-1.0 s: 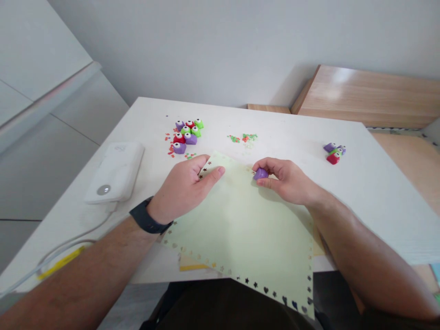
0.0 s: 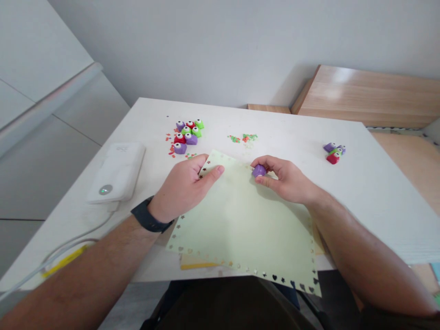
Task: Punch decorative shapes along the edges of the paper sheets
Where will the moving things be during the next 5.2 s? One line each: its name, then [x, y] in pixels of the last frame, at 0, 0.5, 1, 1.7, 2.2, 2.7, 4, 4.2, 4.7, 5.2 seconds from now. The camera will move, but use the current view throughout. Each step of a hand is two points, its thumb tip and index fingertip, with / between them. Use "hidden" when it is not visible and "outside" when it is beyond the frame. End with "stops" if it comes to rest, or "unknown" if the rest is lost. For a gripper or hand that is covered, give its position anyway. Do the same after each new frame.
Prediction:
purple craft punch: [259, 171] [264, 161] [264, 152] [269, 151] [265, 154] [268, 155] [267, 147] [263, 151] stops
right hand: [256, 179]/[252, 170] [261, 167]/[258, 157] [263, 152]/[261, 147] [265, 154]/[267, 143] [265, 156]/[262, 149] [266, 157]/[263, 149] [266, 150]/[265, 144] [264, 156]/[261, 148] stops

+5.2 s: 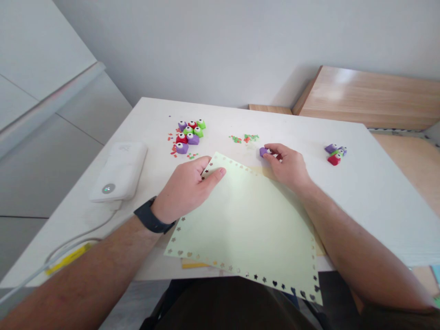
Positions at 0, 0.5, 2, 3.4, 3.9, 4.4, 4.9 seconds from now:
right hand: [267, 154]/[264, 147] [266, 154]/[265, 148] [272, 142]/[268, 147] [258, 150]/[263, 150] [258, 155]/[263, 149] [256, 150]/[260, 151] [276, 132]/[264, 149]

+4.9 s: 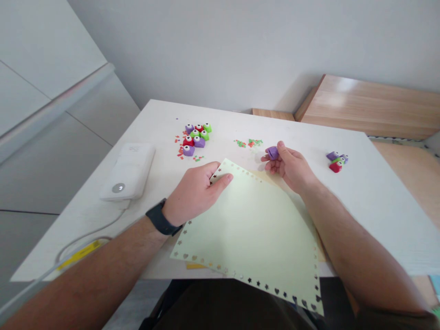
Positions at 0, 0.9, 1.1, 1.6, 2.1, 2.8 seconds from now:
purple craft punch: [273, 153] [268, 163] [271, 161] [273, 161] [271, 172] [272, 173]
right hand: [281, 139]/[269, 154] [263, 154]/[264, 162] [262, 160]/[263, 162] [266, 162]/[268, 154] [270, 179]/[264, 170] [270, 180]/[262, 171]

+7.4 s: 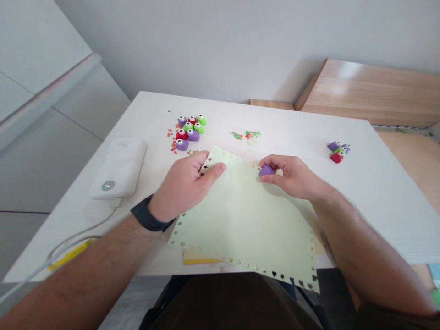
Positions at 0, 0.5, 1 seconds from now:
purple craft punch: [267, 171] [265, 171] [270, 153]
right hand: [261, 179]/[260, 173] [261, 180]/[258, 170] [268, 154]/[265, 149]

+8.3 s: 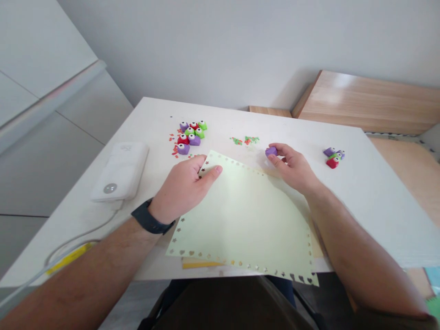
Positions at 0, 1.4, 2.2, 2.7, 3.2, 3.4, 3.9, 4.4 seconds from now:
light green paper sheet: [243, 220] [245, 228] [238, 234] [237, 235] [238, 234] [241, 234] [245, 227] [241, 220]
purple craft punch: [271, 152] [317, 162] stops
purple craft punch: [195, 141] [195, 141] [195, 141] [194, 140] [204, 137] [216, 136] [264, 157] [271, 160]
left hand: [220, 169]/[213, 176] [219, 173]/[208, 182] [220, 175]/[213, 184] [220, 176]/[211, 184] [220, 175]/[215, 182] [219, 173]/[207, 182] [220, 171]/[205, 181] [218, 168]/[210, 176]
right hand: [269, 156]/[268, 146] [268, 151]/[268, 146] [194, 146]/[192, 138] [194, 147]/[195, 141] [202, 140]/[205, 134] [214, 138]/[219, 129] [267, 159]/[261, 151] [267, 166]/[262, 158]

